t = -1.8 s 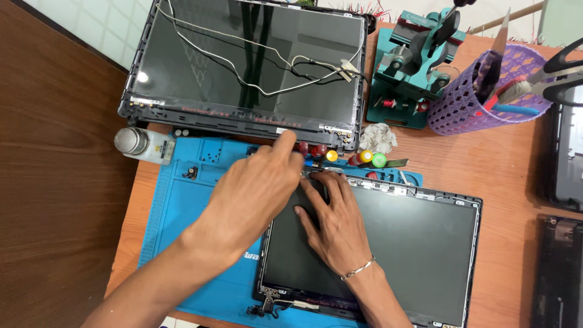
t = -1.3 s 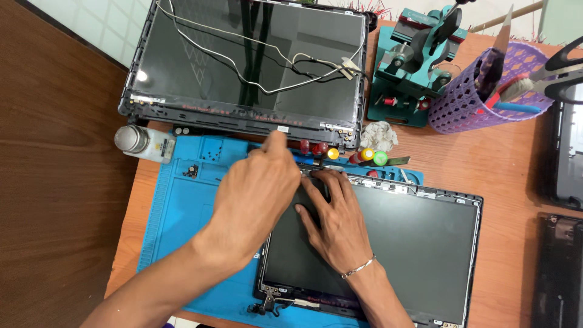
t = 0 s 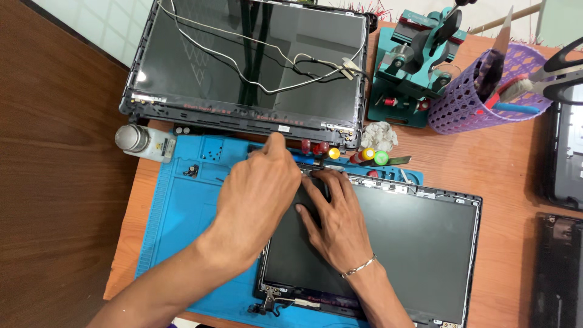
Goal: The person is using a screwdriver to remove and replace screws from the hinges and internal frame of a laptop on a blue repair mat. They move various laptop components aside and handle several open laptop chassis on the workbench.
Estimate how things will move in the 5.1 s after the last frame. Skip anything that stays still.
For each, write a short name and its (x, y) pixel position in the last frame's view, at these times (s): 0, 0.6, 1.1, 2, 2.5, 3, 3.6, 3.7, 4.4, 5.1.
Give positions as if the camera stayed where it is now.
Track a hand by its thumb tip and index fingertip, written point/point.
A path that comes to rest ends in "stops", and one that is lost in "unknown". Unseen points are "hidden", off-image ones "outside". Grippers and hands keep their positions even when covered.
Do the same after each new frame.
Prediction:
lime-green precision screwdriver: hidden hidden (254, 161) (193, 235) (193, 230) (179, 208) (191, 185) (191, 185) (179, 212) (185, 227)
left hand: (270, 172)/(267, 170) (282, 175)/(281, 168) (262, 164)/(244, 168) (186, 242)/(182, 236) (187, 236)/(185, 231) (173, 213)/(171, 210) (187, 192)/(186, 185) (188, 193)/(185, 185) (171, 219)/(171, 216) (177, 235)/(179, 232)
right hand: (301, 209)/(305, 177) (300, 210)/(305, 180) (299, 210)/(303, 178) (260, 240)/(260, 220) (251, 219)/(246, 202) (248, 197)/(223, 167) (255, 188)/(233, 163) (255, 188)/(232, 163) (262, 204)/(248, 180) (249, 234)/(251, 227)

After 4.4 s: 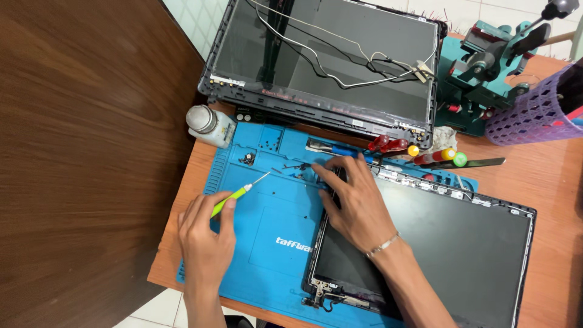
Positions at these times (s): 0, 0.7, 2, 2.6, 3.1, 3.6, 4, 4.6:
lime-green precision screwdriver: (239, 194) (240, 210) (285, 244) (270, 237) (244, 195) (237, 191) (239, 193) (247, 192)
left hand: (232, 200)/(230, 198) (234, 217)/(233, 214) (283, 251)/(274, 251) (267, 245)/(261, 243) (238, 201)/(234, 198) (232, 196)/(229, 195) (233, 196)/(230, 195) (242, 195)/(238, 193)
right hand: (325, 193)/(314, 167) (307, 222)/(309, 215) (485, 280)/(505, 253) (355, 269)/(353, 237) (308, 212)/(308, 180) (302, 203)/(305, 167) (308, 199)/(309, 167) (309, 200)/(303, 166)

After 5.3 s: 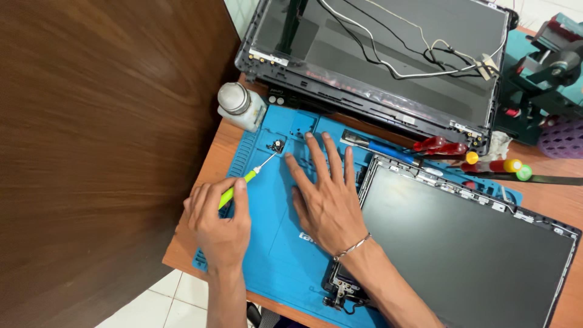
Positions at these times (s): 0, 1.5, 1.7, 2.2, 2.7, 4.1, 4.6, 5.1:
lime-green precision screwdriver: (247, 179) (235, 186) (229, 183) (234, 181) (233, 182) (286, 232) (335, 260) (376, 302)
tiny black screw: hidden hidden hidden hidden hidden (334, 200) (377, 227) (413, 275)
left hand: (242, 181)/(237, 182) (223, 184)/(223, 188) (218, 183)/(216, 186) (225, 182)/(225, 186) (224, 184)/(223, 186) (274, 231)/(271, 230) (324, 257)/(318, 259) (367, 305)/(363, 298)
right hand: (299, 193)/(288, 155) (268, 165)/(268, 154) (267, 168)/(270, 138) (282, 152)/(279, 142) (281, 150)/(279, 144) (337, 206)/(335, 199) (382, 234)/(379, 226) (402, 269)/(401, 260)

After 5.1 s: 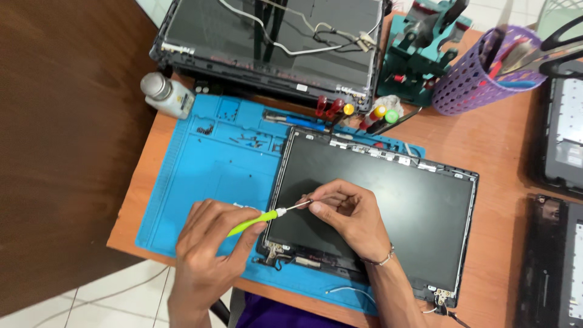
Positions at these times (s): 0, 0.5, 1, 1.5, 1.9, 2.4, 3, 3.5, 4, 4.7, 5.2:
lime-green precision screwdriver: (268, 217) (255, 259) (258, 257) hidden hidden hidden hidden hidden hidden hidden hidden
left hand: (262, 222)/(253, 213) (250, 267)/(239, 267) (255, 265)/(247, 263) (243, 273)/(263, 253) (252, 269)/(254, 265) (259, 264)/(258, 266) (258, 263)/(256, 265) (262, 258)/(246, 268) (243, 259)/(242, 260) (267, 265)/(264, 265) (264, 261)/(262, 263)
right hand: (312, 207)/(312, 200) (299, 267)/(288, 257) (318, 266)/(287, 259) (313, 264)/(284, 255) (319, 267)/(285, 255) (314, 269)/(289, 255) (317, 268)/(290, 261) (317, 265)/(291, 260) (317, 266)/(286, 257) (319, 264)/(300, 261) (319, 266)/(297, 261)

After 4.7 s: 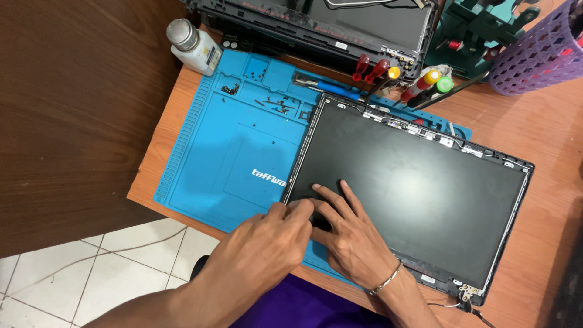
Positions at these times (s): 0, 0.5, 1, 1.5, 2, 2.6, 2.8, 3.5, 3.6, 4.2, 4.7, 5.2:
lime-green precision screwdriver: hidden hidden hidden hidden hidden (197, 174) (186, 146) (190, 119) stops
left hand: (279, 232)/(276, 232) (276, 228)/(273, 229) (276, 226)/(272, 229) (279, 230)/(273, 232) (278, 234)/(275, 232) (191, 176)/(189, 172) (180, 152)/(179, 148) (184, 125)/(184, 123) stops
right hand: (333, 240)/(313, 234) (333, 242)/(311, 233) (333, 240)/(313, 233) (334, 240)/(310, 231) (333, 244)/(310, 234) (307, 215)/(287, 192) (279, 163)/(271, 145) (232, 94)/(229, 87) (232, 94)/(229, 86) (227, 94)/(221, 83) (231, 97)/(227, 89) (228, 91)/(230, 88)

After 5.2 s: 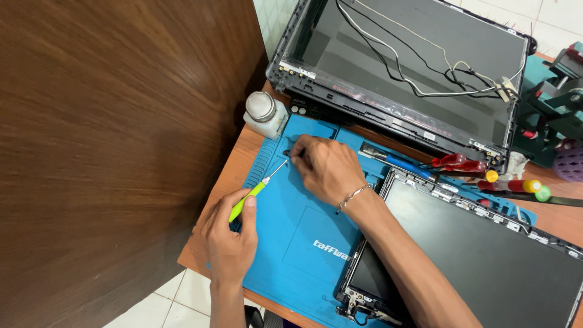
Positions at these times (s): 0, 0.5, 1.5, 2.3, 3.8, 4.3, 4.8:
lime-green precision screwdriver: (257, 190) (257, 188) (292, 234) (355, 299) (373, 320) outside outside
tiny black screw: hidden hidden (335, 222) (394, 277) (423, 303) hidden hidden
left hand: (251, 198)/(247, 191) (251, 197)/(247, 190) (282, 239)/(279, 231) (341, 304)/(341, 293) (360, 327)/(357, 314) outside outside
right hand: (297, 160)/(298, 156) (298, 155)/(302, 149) (343, 227)/(351, 219) (394, 281)/(411, 278) (413, 299)/(421, 278) outside/(395, 326) outside

